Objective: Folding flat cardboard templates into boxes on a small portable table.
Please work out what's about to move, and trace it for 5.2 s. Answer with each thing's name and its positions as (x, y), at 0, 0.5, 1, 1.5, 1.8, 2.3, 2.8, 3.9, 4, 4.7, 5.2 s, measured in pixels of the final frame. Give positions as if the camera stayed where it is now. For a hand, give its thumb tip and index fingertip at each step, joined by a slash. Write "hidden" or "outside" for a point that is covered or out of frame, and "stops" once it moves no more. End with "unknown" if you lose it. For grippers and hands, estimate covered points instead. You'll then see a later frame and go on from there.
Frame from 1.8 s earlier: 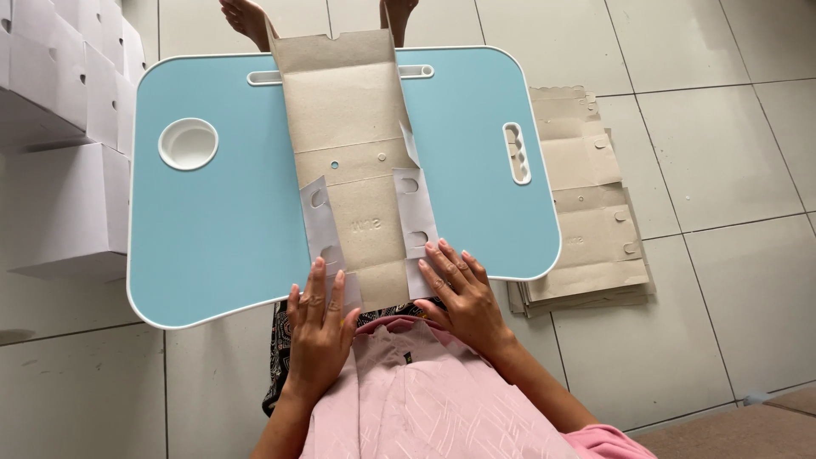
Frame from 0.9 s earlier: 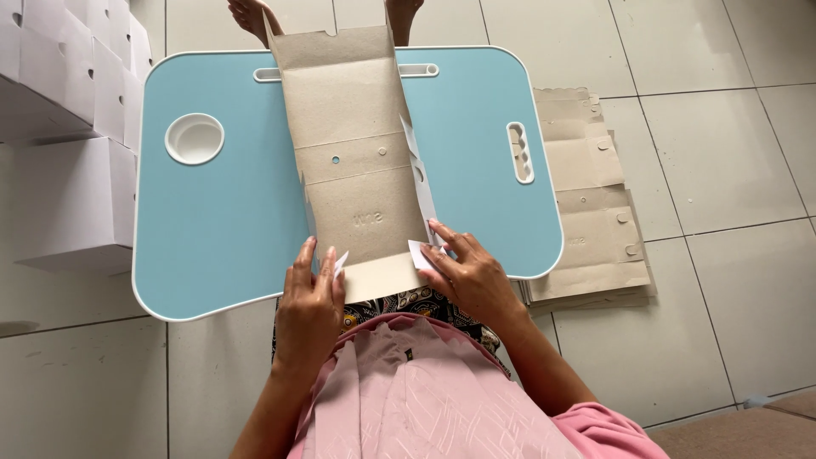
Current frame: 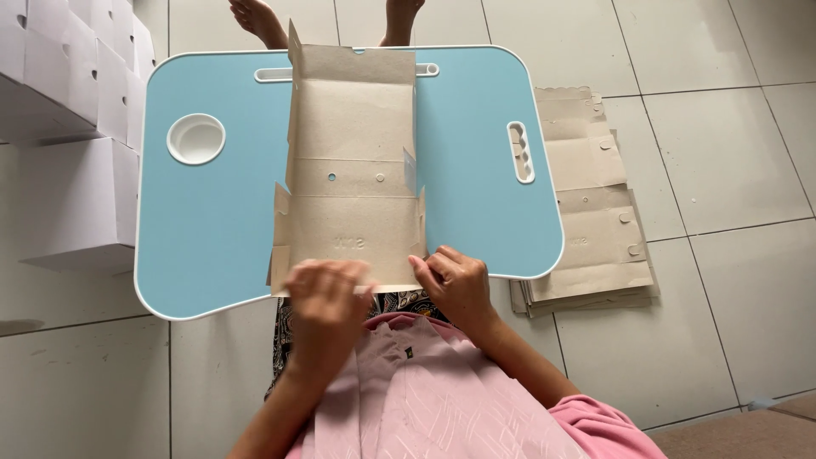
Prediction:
white and brown cardboard box template: (353, 176) (350, 177) (346, 174) (346, 174) (347, 174) (352, 177) (388, 166) (396, 170) (396, 168) (400, 166) (391, 167)
left hand: (377, 279)/(369, 264) (411, 290)/(410, 279) (406, 285)/(403, 277) (404, 284)/(404, 274) (403, 283)/(407, 268) (397, 288)/(398, 270) (342, 261)/(344, 232) (380, 283)/(369, 265) (381, 282)/(369, 264) (372, 275)/(343, 243) (373, 272)/(351, 243)
right hand: (412, 258)/(433, 281) (424, 268)/(415, 255) (420, 276)/(418, 261) (413, 272)/(413, 259) (424, 263)/(425, 240) (420, 265)/(410, 262) (471, 234)/(468, 219) (391, 288)/(385, 271) (391, 288)/(385, 270) (392, 280)/(385, 264) (372, 286)/(368, 271)

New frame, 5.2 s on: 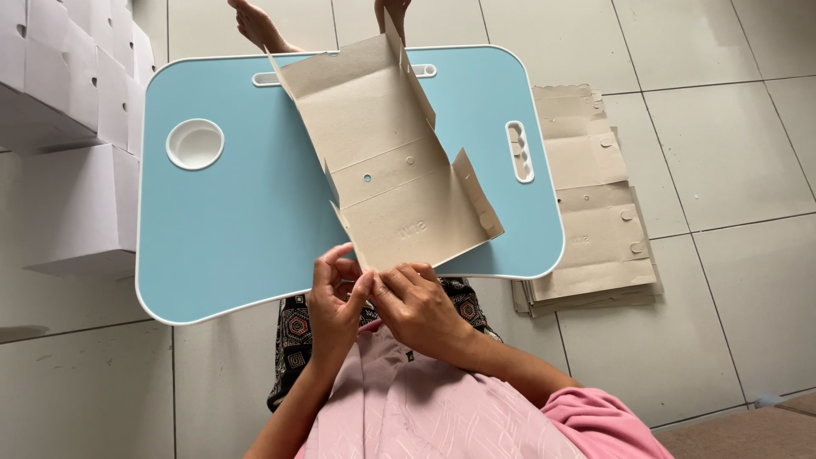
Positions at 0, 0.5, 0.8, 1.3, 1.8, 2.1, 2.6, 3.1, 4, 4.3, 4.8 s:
white and brown cardboard box template: (386, 170) (368, 163) (374, 166) (340, 139) (336, 117) (332, 116) (330, 120) (330, 119) (332, 119) stops
left hand: (370, 275)/(348, 247) (288, 214)/(290, 191) (373, 116)/(378, 110) (385, 108)/(396, 109) (385, 118)/(398, 110) (387, 120)/(396, 107) (385, 122)/(394, 110) (388, 126)/(397, 113) (388, 124)/(395, 109) (391, 123)/(398, 110) (393, 123)/(398, 119)
right hand: (370, 289)/(364, 274) (490, 207)/(480, 195) (452, 173)/(454, 190) (416, 138)/(419, 156) (410, 114)/(414, 129) (406, 115)/(413, 129) (407, 115)/(412, 126) (405, 113)/(410, 129) (403, 114)/(407, 124) stops

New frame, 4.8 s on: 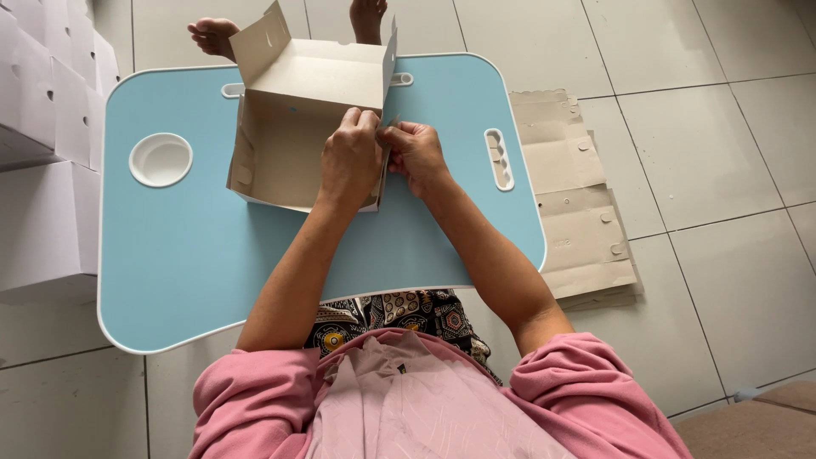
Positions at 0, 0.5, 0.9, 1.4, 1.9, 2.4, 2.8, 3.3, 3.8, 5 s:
white and brown cardboard box template: (310, 128) (306, 128) (313, 128) (363, 138) (365, 142) stops
left hand: (371, 134)/(375, 130) (368, 136)/(374, 126) (378, 142)/(382, 100) (240, 121)/(238, 92) (311, 165)/(289, 146) (312, 163)/(290, 136) (308, 163)/(292, 138) (316, 167)/(307, 155) stops
right hand: (378, 131)/(387, 140) (385, 116)/(389, 129) (380, 118)/(383, 105) (421, 119)/(414, 105) (310, 176)/(311, 169) (333, 165)/(319, 154) (333, 166)/(317, 148) (330, 171)/(314, 158) (330, 171)/(313, 153) (327, 171)/(317, 171)

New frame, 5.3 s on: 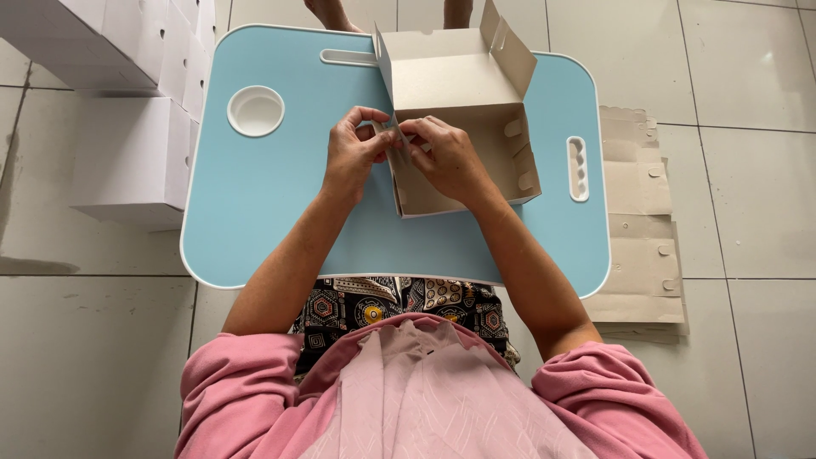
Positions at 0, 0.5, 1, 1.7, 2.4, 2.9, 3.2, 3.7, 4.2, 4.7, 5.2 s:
white and brown cardboard box template: (458, 122) (459, 123) (444, 124) (436, 136) (424, 152) (427, 152) (439, 149) (418, 132) (399, 141) (402, 130) (394, 133)
left hand: (396, 134)/(387, 120) (387, 121)/(374, 128) (393, 125)/(371, 114) (356, 102)/(356, 99) (374, 131)/(384, 110) (381, 137)/(388, 96) (385, 150)/(403, 119) (339, 140)/(334, 115) (484, 130)/(484, 126) (468, 134)/(486, 128) (471, 148)/(470, 158)
right hand: (411, 148)/(398, 129) (412, 147)/(400, 126) (451, 129)/(428, 113) (521, 86)/(492, 82) (483, 111)/(470, 104) (486, 110)/(477, 102) (496, 140)/(520, 78) (467, 141)/(499, 104) (488, 144)/(476, 130) (503, 133)/(493, 124) (484, 147)/(480, 135)

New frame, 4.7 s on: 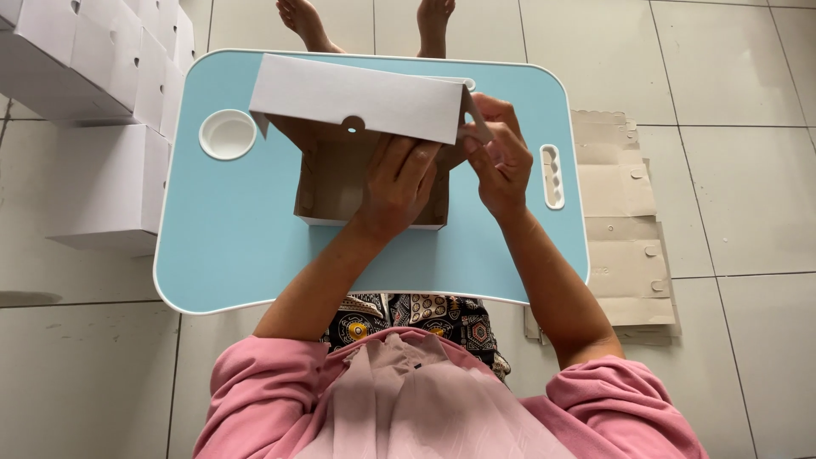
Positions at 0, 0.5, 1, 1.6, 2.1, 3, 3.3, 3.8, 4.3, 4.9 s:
white and brown cardboard box template: (367, 143) (361, 146) (363, 143) (365, 137) (358, 135) (356, 134) (376, 128) (428, 138) (452, 138) (469, 130)
left hand: (430, 143)/(447, 137) (437, 156)/(436, 166) (444, 160)/(445, 163) (440, 156)/(439, 156) (436, 152)/(436, 149) (440, 153)/(445, 148) (446, 168)/(465, 143) (394, 139)/(333, 56) (427, 144)/(374, 75) (432, 156)/(454, 152)
right hand: (467, 140)/(457, 132) (449, 155)/(445, 144) (446, 150)/(448, 145) (448, 150)/(445, 147) (457, 151)/(462, 146) (448, 152)/(452, 147) (439, 149)/(467, 141) (526, 105)/(536, 101) (433, 185)/(464, 140) (528, 157)/(516, 166)

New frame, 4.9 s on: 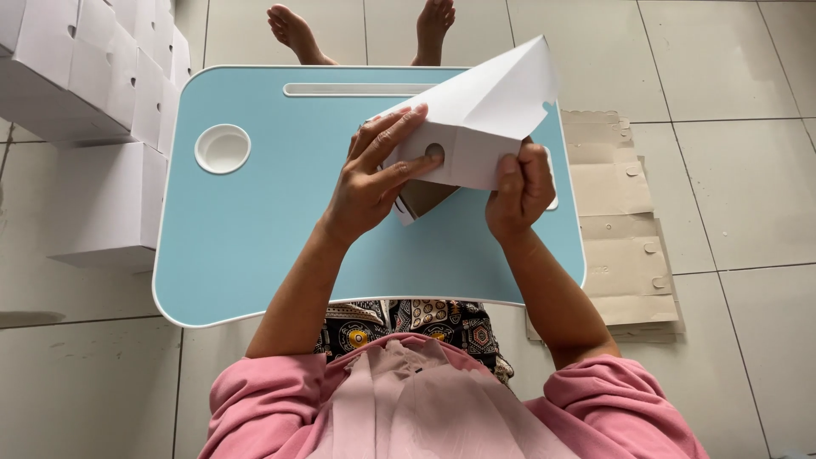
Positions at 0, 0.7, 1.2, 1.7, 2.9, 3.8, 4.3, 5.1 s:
white and brown cardboard box template: (459, 138) (460, 138) (463, 140) (469, 143) (470, 149) (410, 137) (405, 130) (405, 171)
left hand: (423, 165)/(444, 160) (419, 167)/(415, 168) (418, 163)/(412, 169) (425, 166)/(413, 161) (413, 157)/(403, 166) (330, 128)/(326, 105) (334, 138)/(315, 79) (324, 154)/(341, 128)
right hand: (518, 162)/(507, 171) (442, 171)/(441, 174) (438, 169)/(436, 169) (436, 176)/(440, 164) (431, 167)/(429, 188) (455, 154)/(466, 112) (472, 118)/(466, 112) (457, 146)/(453, 112)

